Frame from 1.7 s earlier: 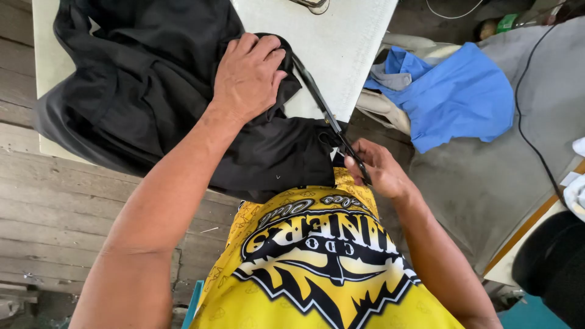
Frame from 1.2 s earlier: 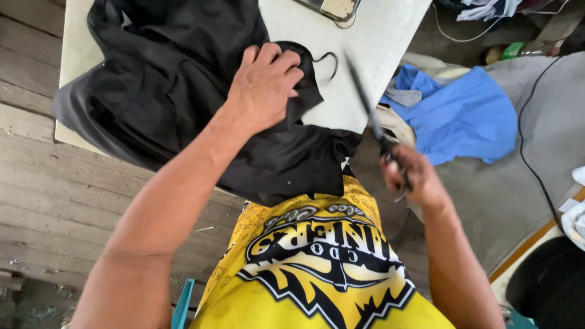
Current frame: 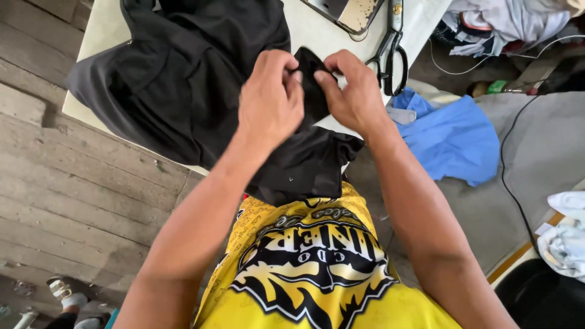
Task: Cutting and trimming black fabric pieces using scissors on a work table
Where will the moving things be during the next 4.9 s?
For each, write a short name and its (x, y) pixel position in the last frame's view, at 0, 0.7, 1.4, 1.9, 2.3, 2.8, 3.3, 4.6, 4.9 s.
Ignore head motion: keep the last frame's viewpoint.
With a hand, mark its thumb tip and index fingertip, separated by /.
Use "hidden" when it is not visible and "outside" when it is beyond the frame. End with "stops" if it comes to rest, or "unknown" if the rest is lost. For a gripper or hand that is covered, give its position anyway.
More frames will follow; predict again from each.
black-handled tailor scissors: (394, 35) (394, 35) (394, 35) (394, 35) (395, 47) (400, 136) (366, 159) (359, 137) (358, 138)
black fabric garment: (201, 91) (195, 115) (214, 84) (211, 92) (213, 90) (207, 95) (208, 93) stops
left hand: (294, 78)/(294, 68) (279, 130)/(280, 127) (332, 45)/(342, 36) (336, 76)/(329, 58) (335, 85)/(332, 69) (335, 85)/(330, 64) (329, 88)/(327, 65) stops
right hand: (321, 73)/(328, 72) (334, 96)/(320, 106) (341, 81)/(346, 78) (375, 106)/(380, 101) (379, 72)/(403, 61) (396, 175)/(387, 173) (375, 201)/(368, 201) (359, 175)/(369, 181) (357, 173)/(369, 174)

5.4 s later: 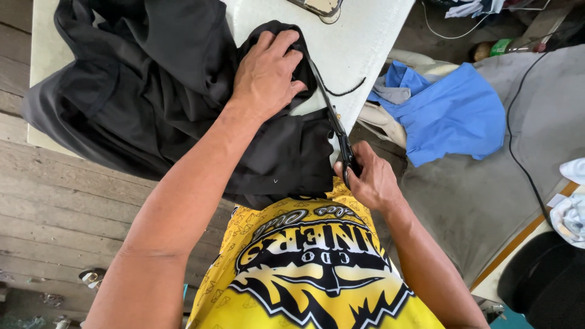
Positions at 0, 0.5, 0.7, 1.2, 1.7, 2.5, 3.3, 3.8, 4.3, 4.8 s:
black-handled tailor scissors: (338, 126) (335, 122) (334, 116) (332, 112) (335, 113) (419, 65) (406, 39) (406, 39) (406, 39) (393, 44)
black fabric garment: (165, 99) (162, 100) (163, 93) (164, 88) (167, 89) (161, 105) (152, 117) (166, 102) (175, 101) (169, 106)
left hand: (301, 87)/(292, 62) (305, 93)/(294, 62) (303, 92)/(293, 63) (310, 93)/(298, 64) (303, 102)/(300, 67) (268, 90)/(264, 94) (236, 89)/(238, 81) (279, 63)/(281, 48) (298, 76)/(303, 74) (304, 71)/(292, 74)
right hand: (339, 162)/(356, 163) (338, 161)/(356, 160) (336, 155)/(354, 153) (334, 158)/(345, 153) (334, 153)/(345, 150) (425, 82)/(400, 111) (344, 121)/(354, 109) (308, 111)/(317, 99) (313, 95)/(310, 74) (387, 48)/(406, 49)

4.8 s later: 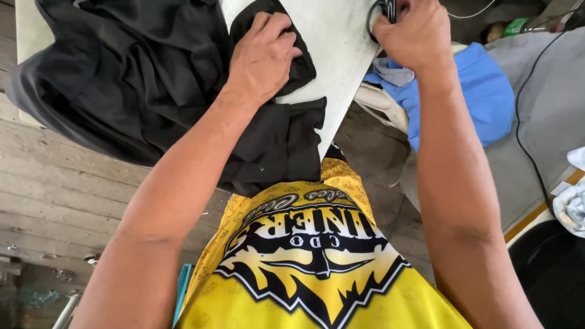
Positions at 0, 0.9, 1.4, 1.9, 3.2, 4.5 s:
black-handled tailor scissors: (384, 11) (337, 108) (333, 104) stops
left hand: (297, 46)/(284, 49) (294, 56)/(286, 44) (296, 55)/(285, 37) (297, 54)/(282, 41) (299, 51)/(284, 35) (299, 56)/(284, 41)
right hand: (387, 22)/(407, 23) (360, 149)/(352, 151) (355, 147)/(353, 147) (360, 150)/(355, 150) (343, 145)/(362, 140) (341, 142)/(364, 144)

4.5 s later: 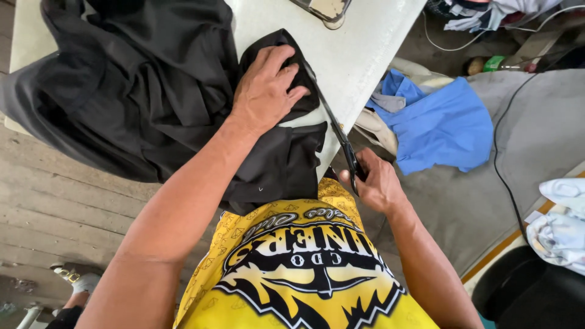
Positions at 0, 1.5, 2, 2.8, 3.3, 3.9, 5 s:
black-handled tailor scissors: (339, 133) (341, 126) (393, 13) (394, 9) (394, 9) (390, 17) (330, 150)
black fabric garment: (160, 101) (158, 102) (158, 100) (135, 101) (163, 85) (161, 94) (154, 100)
left hand: (305, 86)/(292, 71) (306, 97)/(290, 84) (291, 89)/(275, 86) (220, 61)/(224, 62) (276, 70)/(279, 71) (289, 85)/(293, 64) (296, 83)/(284, 60)
right hand: (341, 169)/(361, 171) (335, 152)/(359, 158) (379, 37)/(402, 36) (277, 107)/(283, 113) (309, 77)/(317, 84) (382, 61)/(402, 39) (337, 193)/(348, 185)

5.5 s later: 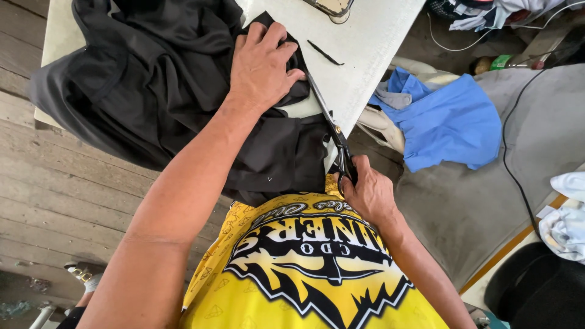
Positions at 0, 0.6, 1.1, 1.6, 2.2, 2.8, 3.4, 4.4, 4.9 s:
black-handled tailor scissors: (336, 137) (333, 132) (334, 131) (331, 126) (330, 126) (330, 130) (327, 131) outside (359, 40)
black fabric garment: (169, 91) (169, 91) (167, 92) (168, 90) (169, 90) (168, 89) (172, 89) (158, 94) (152, 103)
left hand: (303, 75)/(287, 52) (301, 73)/(285, 49) (303, 75)/(286, 49) (301, 78)/(285, 52) (301, 85)/(287, 58) (304, 84)/(288, 63) (301, 93)/(292, 62) (259, 80)/(262, 64) (236, 128)/(235, 122)
right hand: (346, 178)/(356, 168) (337, 169)/(351, 165) (340, 169)/(354, 165) (337, 165)/(353, 157) (337, 162)/(355, 157) (340, 166)/(352, 158) (342, 160)/(351, 155) (407, 16)/(412, 28) (318, 58)/(320, 24)

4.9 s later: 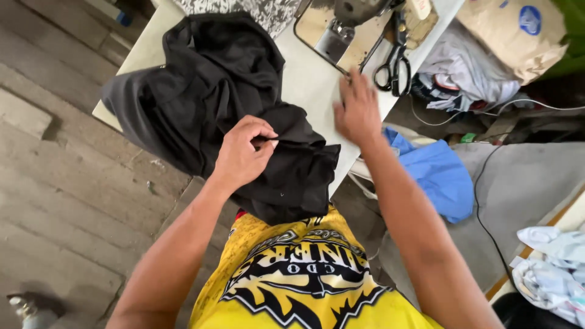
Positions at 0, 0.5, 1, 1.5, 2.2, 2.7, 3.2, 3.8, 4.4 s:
black fabric garment: (215, 110) (224, 116) (224, 117) (224, 108) (222, 122) (222, 119) (224, 120) (222, 120) (219, 123)
left hand: (273, 140)/(273, 135) (315, 177)/(316, 180) (297, 131)/(293, 136) (308, 114)/(307, 118) (318, 116)/(311, 132) (316, 109)/(299, 125) (321, 106)/(300, 119) (303, 147)/(313, 132) (301, 137)/(297, 132)
right hand: (338, 102)/(342, 79) (331, 150)/(324, 153) (352, 142)/(342, 150) (331, 150)/(324, 148) (314, 149)/(306, 152) (326, 143)/(312, 146) (300, 161)/(300, 155) (327, 146)/(309, 142) (313, 141)/(313, 134)

